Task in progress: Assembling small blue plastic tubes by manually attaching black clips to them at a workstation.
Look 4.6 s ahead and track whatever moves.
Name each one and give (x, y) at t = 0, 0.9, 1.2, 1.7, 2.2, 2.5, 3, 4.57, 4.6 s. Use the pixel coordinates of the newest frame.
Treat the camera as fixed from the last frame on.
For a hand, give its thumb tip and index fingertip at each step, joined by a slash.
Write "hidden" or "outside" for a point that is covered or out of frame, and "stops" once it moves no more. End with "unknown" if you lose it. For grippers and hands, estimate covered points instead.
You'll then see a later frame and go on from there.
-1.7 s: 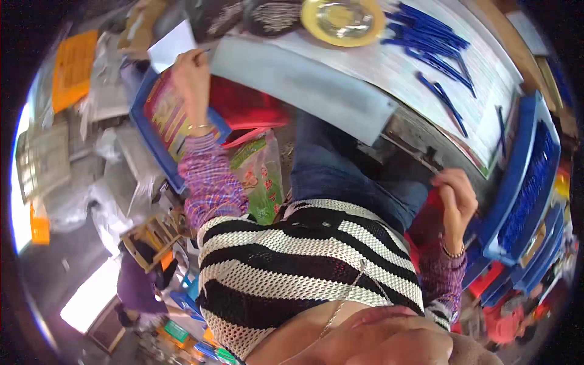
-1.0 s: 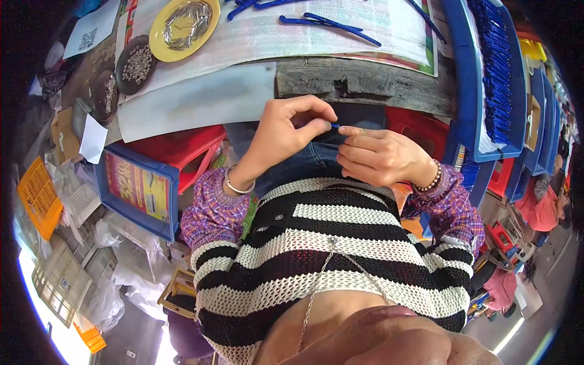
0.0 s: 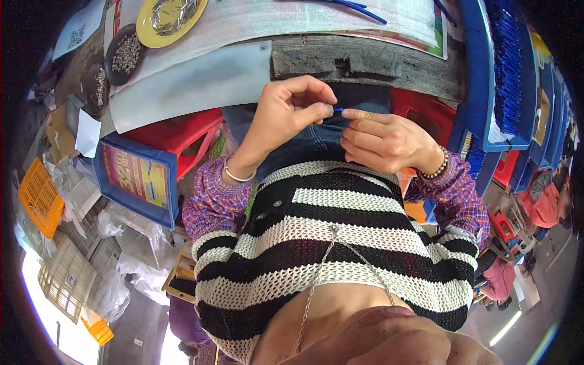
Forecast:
blue plastic tube with hooked end: (358, 9) (358, 9) (358, 9) (358, 9) (358, 9) (358, 9) (358, 9) (408, 44) (408, 45)
left hand: (329, 109)/(332, 101) (333, 112)/(333, 107) (334, 112)/(334, 107) (335, 111)/(335, 103) (329, 105)/(328, 98) (202, 77)/(202, 67) (104, 112)/(101, 107) (191, 8)/(189, 1) (191, 7)/(189, 2)
right hand: (355, 155)/(353, 144) (355, 154)/(352, 143) (351, 154)/(350, 145) (355, 156)/(351, 146) (347, 149)/(345, 140) (362, 127)/(348, 111) (395, 51)/(381, 35) (414, 49)/(412, 38) (412, 51)/(409, 39)

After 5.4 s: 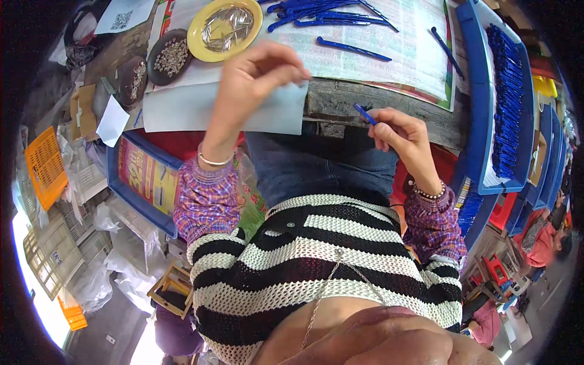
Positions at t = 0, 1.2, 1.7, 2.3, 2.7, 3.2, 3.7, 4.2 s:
blue plastic tube with hooked end: (368, 117) (360, 129) (360, 131) (362, 132) (363, 136) (362, 136) (333, 143) (330, 147)
left hand: (293, 68)/(296, 61) (342, 112)/(341, 106) (341, 114)/(341, 109) (346, 109)/(350, 106) (355, 113)/(361, 113) (243, 76)/(246, 65) (142, 86)/(138, 80) (134, 83)/(132, 80)
right hand: (377, 126)/(367, 117) (370, 129)/(354, 136) (368, 131)/(352, 137) (368, 131)/(351, 139) (371, 134)/(355, 142) (372, 128)/(357, 136) (345, 142)/(335, 145) (344, 149)/(334, 149)

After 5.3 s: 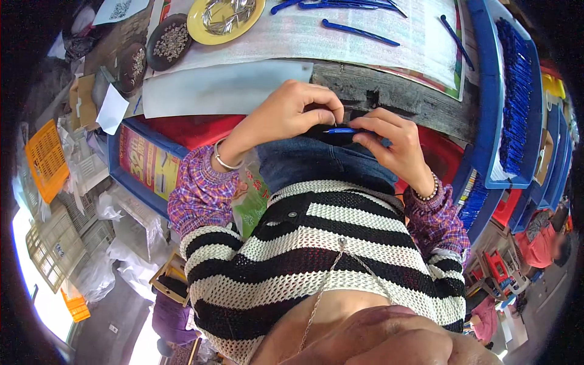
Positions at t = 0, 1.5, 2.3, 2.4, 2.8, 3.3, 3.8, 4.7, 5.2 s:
blue plastic tube with hooked end: (349, 130) (355, 111) (253, 99) (249, 103) (231, 110) (228, 102) (258, 81) (349, 85) (347, 86)
left hand: (329, 118)/(334, 117) (331, 116)/(344, 108) (252, 104)/(255, 96) (246, 108)/(249, 100) (232, 116)/(231, 107) (225, 109)/(224, 100) (255, 87)/(254, 76) (342, 89)/(347, 79) (338, 91)/(345, 82)
right hand: (358, 138)/(355, 125) (370, 119)/(368, 107) (318, 112)/(305, 97) (306, 101)/(288, 89) (196, 55)/(180, 56) (192, 49)/(185, 52) (278, 78)/(275, 72) (361, 84)/(355, 68) (356, 90)/(354, 72)

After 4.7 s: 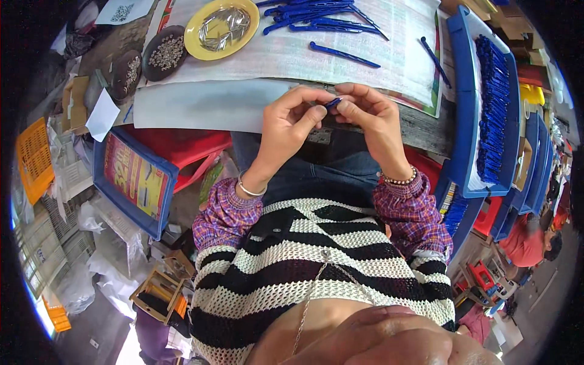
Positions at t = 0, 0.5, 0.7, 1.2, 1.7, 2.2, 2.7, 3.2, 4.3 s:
blue plastic tube with hooked end: (332, 105) (331, 105) (331, 106) (331, 105) (328, 103) (330, 104) (249, 99) (226, 106) (397, 186)
left hand: (326, 108)/(331, 99) (322, 110)/(329, 101) (323, 110)/(331, 102) (322, 110)/(330, 100) (321, 108)/(328, 98) (322, 108)/(330, 101) (246, 102)/(251, 95) (258, 97)/(262, 94) (348, 142)/(357, 131)
right hand: (343, 103)/(338, 89) (338, 109)/(337, 93) (339, 108)/(340, 94) (340, 105)/(339, 90) (335, 106)/(336, 83) (350, 94)/(348, 82) (388, 80)/(381, 106) (385, 80)/(381, 107) (406, 182)/(403, 175)

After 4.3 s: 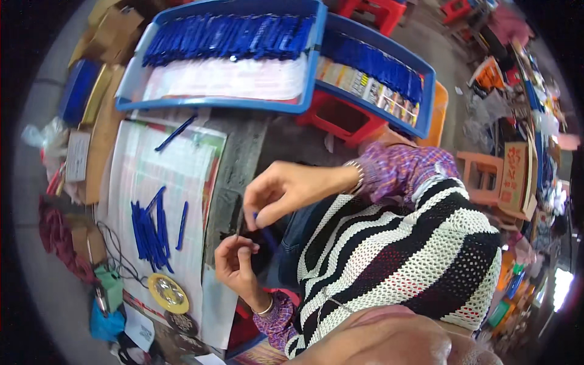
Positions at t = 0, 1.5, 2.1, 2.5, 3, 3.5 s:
pile of blue plastic tubes: (151, 234) (151, 234) (151, 234) (157, 206) (165, 217) (166, 223)
left hand: (242, 245)/(233, 237) (254, 232)/(252, 225) (167, 247)/(157, 239) (135, 210)/(137, 207) (149, 217)/(146, 209) (152, 236)/(147, 228)
right hand: (264, 223)/(259, 222) (324, 30)/(319, 29) (242, 55)/(220, 41) (167, 187)/(136, 192) (165, 203)/(146, 206) (179, 172)/(160, 178)

